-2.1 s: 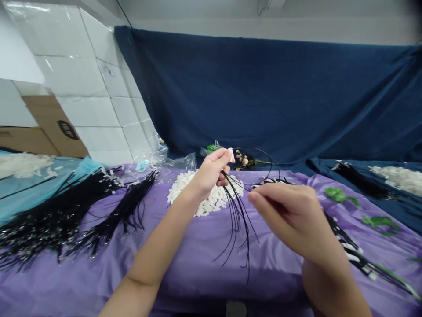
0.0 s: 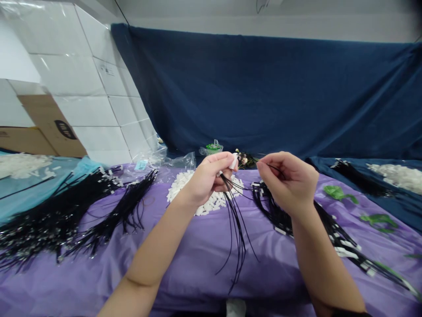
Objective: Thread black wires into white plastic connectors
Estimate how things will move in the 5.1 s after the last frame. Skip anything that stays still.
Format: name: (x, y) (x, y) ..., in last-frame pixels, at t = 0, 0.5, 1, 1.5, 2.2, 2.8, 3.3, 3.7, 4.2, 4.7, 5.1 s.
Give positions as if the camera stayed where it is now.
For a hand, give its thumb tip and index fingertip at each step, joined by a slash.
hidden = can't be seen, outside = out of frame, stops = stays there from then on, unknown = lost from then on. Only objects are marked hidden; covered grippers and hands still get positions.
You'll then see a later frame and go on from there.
small white plastic connector: (235, 159) (235, 160) (237, 162) (239, 163) (242, 165) (244, 166) (244, 166) (230, 154) (226, 153) (229, 155) (234, 159)
left hand: (238, 157)/(235, 170) (238, 158)/(235, 172) (240, 161)/(236, 175) (243, 161)/(237, 174) (248, 164)/(240, 179) (251, 166)/(241, 181) (251, 163)/(242, 179) (234, 153)/(230, 164) (228, 151)/(226, 163) (233, 154)/(226, 166) (237, 158)/(230, 170)
right hand: (259, 165)/(259, 167) (261, 165)/(262, 168) (266, 165)/(258, 168) (261, 166)/(261, 169) (258, 169)/(260, 169) (257, 169)/(255, 172) (254, 166)/(250, 170) (240, 187)/(244, 188) (235, 183)/(234, 184) (257, 168)/(252, 170) (394, 132)/(367, 150)

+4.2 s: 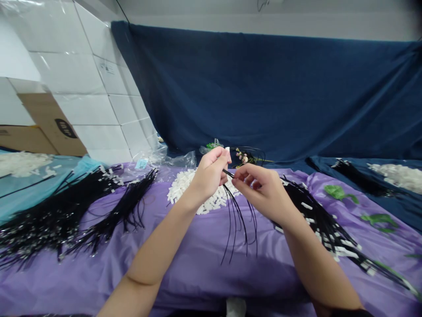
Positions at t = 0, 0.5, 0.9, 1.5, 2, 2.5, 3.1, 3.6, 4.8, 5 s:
bundle of thin black wires: (229, 182) (230, 185) (231, 185) (240, 190) (240, 191) (239, 191) (239, 192) (242, 191) (226, 179) (224, 177)
small white plastic connector: (228, 151) (230, 154) (235, 157) (243, 159) (245, 160) (245, 161) (246, 163) (247, 162) (216, 143) (215, 143)
left hand: (230, 149)/(227, 162) (234, 153)/(227, 165) (239, 156)/(231, 169) (247, 157)/(239, 171) (249, 160)/(240, 174) (250, 161)/(241, 175) (252, 165)/(241, 178) (252, 160)/(245, 176) (216, 139)/(217, 151) (217, 140)/(217, 151)
right hand: (237, 182)/(235, 183) (259, 167)/(253, 169) (400, 130)/(371, 148) (256, 171)/(259, 177) (259, 172)/(258, 177) (260, 171)/(261, 176) (263, 168)/(260, 171) (257, 165)/(255, 165) (242, 198)/(245, 197) (253, 190)/(256, 191)

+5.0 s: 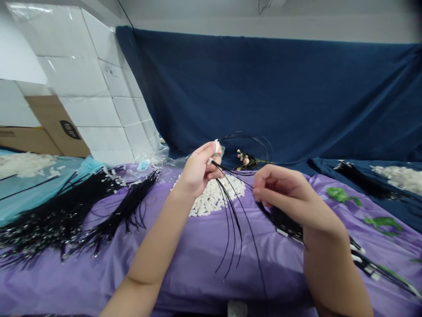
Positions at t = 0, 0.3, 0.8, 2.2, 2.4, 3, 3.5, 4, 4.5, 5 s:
bundle of thin black wires: (226, 179) (226, 178) (232, 183) (241, 192) (241, 192) (228, 179) (222, 179) (242, 188) (248, 193) (248, 194)
small white plastic connector: (217, 145) (224, 148) (236, 152) (246, 165) (246, 165) (222, 148) (218, 150) (241, 159) (248, 163) (249, 164)
left hand: (218, 142)/(219, 153) (228, 145)/(224, 158) (240, 153)/(236, 161) (255, 165)/(246, 177) (254, 164)/(245, 176) (224, 148)/(224, 157) (222, 148)/(220, 157) (245, 159)/(242, 171) (252, 164)/(248, 177) (254, 166)/(249, 177)
right hand: (255, 192)/(257, 193) (292, 177)/(285, 173) (323, 166)/(334, 159) (261, 169)/(256, 172) (259, 168)/(255, 171) (248, 192)/(236, 198) (375, 162)/(367, 156) (270, 174)/(265, 178) (269, 175)/(265, 182) (271, 174)/(265, 182)

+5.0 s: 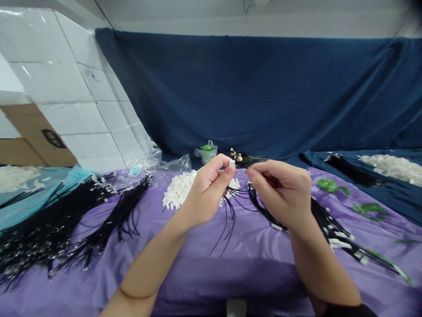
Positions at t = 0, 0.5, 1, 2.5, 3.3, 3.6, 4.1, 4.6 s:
bundle of thin black wires: (233, 194) (233, 193) (233, 192) (221, 179) (217, 178) (227, 183) (230, 187) (231, 188)
small white plastic connector: (232, 164) (234, 166) (235, 165) (215, 151) (210, 155) (224, 159) (229, 164) (230, 165)
left hand: (236, 166)/(234, 176) (238, 168)/(235, 180) (240, 168)/(235, 181) (213, 149)/(215, 156) (212, 151)/(215, 158) (226, 157)/(227, 168) (234, 162)/(229, 173) (236, 162)/(232, 174)
right hand: (254, 172)/(249, 180) (250, 170)/(245, 176) (240, 168)/(243, 177) (222, 179)/(221, 181) (317, 222)/(293, 209) (255, 181)/(252, 180) (248, 175)/(247, 183) (251, 176)/(249, 184)

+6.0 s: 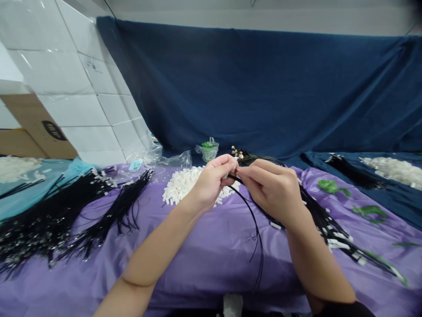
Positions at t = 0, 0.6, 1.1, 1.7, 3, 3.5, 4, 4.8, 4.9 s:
bundle of thin black wires: (241, 189) (233, 178) (233, 177) (236, 177) (244, 178) (244, 179) (246, 179) (244, 186) (243, 186)
small white plastic connector: (235, 162) (218, 154) (219, 153) (218, 153) (230, 159) (233, 159) stops
left hand: (239, 161)/(234, 171) (218, 150)/(220, 156) (220, 151)/(221, 156) (220, 150)/(220, 156) (234, 158)/(231, 167) (236, 157)/(232, 168) stops
right hand: (245, 174)/(238, 180) (240, 183)/(237, 186) (240, 177)/(237, 183) (242, 173)/(239, 173) (256, 162)/(259, 166) (254, 166)/(257, 170) (255, 165)/(258, 173) (241, 167)/(245, 168) (240, 168)/(245, 169)

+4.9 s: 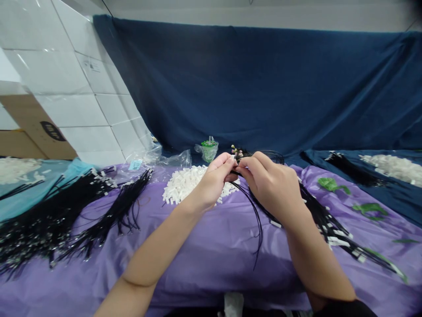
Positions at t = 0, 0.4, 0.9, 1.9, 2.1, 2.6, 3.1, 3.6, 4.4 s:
bundle of thin black wires: (243, 185) (232, 175) (223, 170) (227, 165) (228, 165) (217, 160) (232, 170) (243, 176) (242, 181)
small white plastic connector: (233, 158) (210, 142) (213, 145) (220, 149) (220, 149) (211, 145) (214, 152) (230, 159) (233, 161)
left hand: (236, 157)/(234, 168) (212, 142)/(212, 150) (212, 142)/(214, 152) (220, 148)/(220, 156) (221, 148)/(219, 155) (214, 145)/(210, 152) (214, 148)/(216, 154) (232, 157)/(231, 169) (237, 159)/(237, 171)
right hand: (239, 167)/(244, 168) (256, 177)/(263, 180) (221, 192)/(224, 192) (227, 184)/(225, 182) (227, 182)/(224, 178) (345, 194)/(330, 187) outside/(384, 210) (252, 167)/(257, 169) (246, 172)/(246, 173)

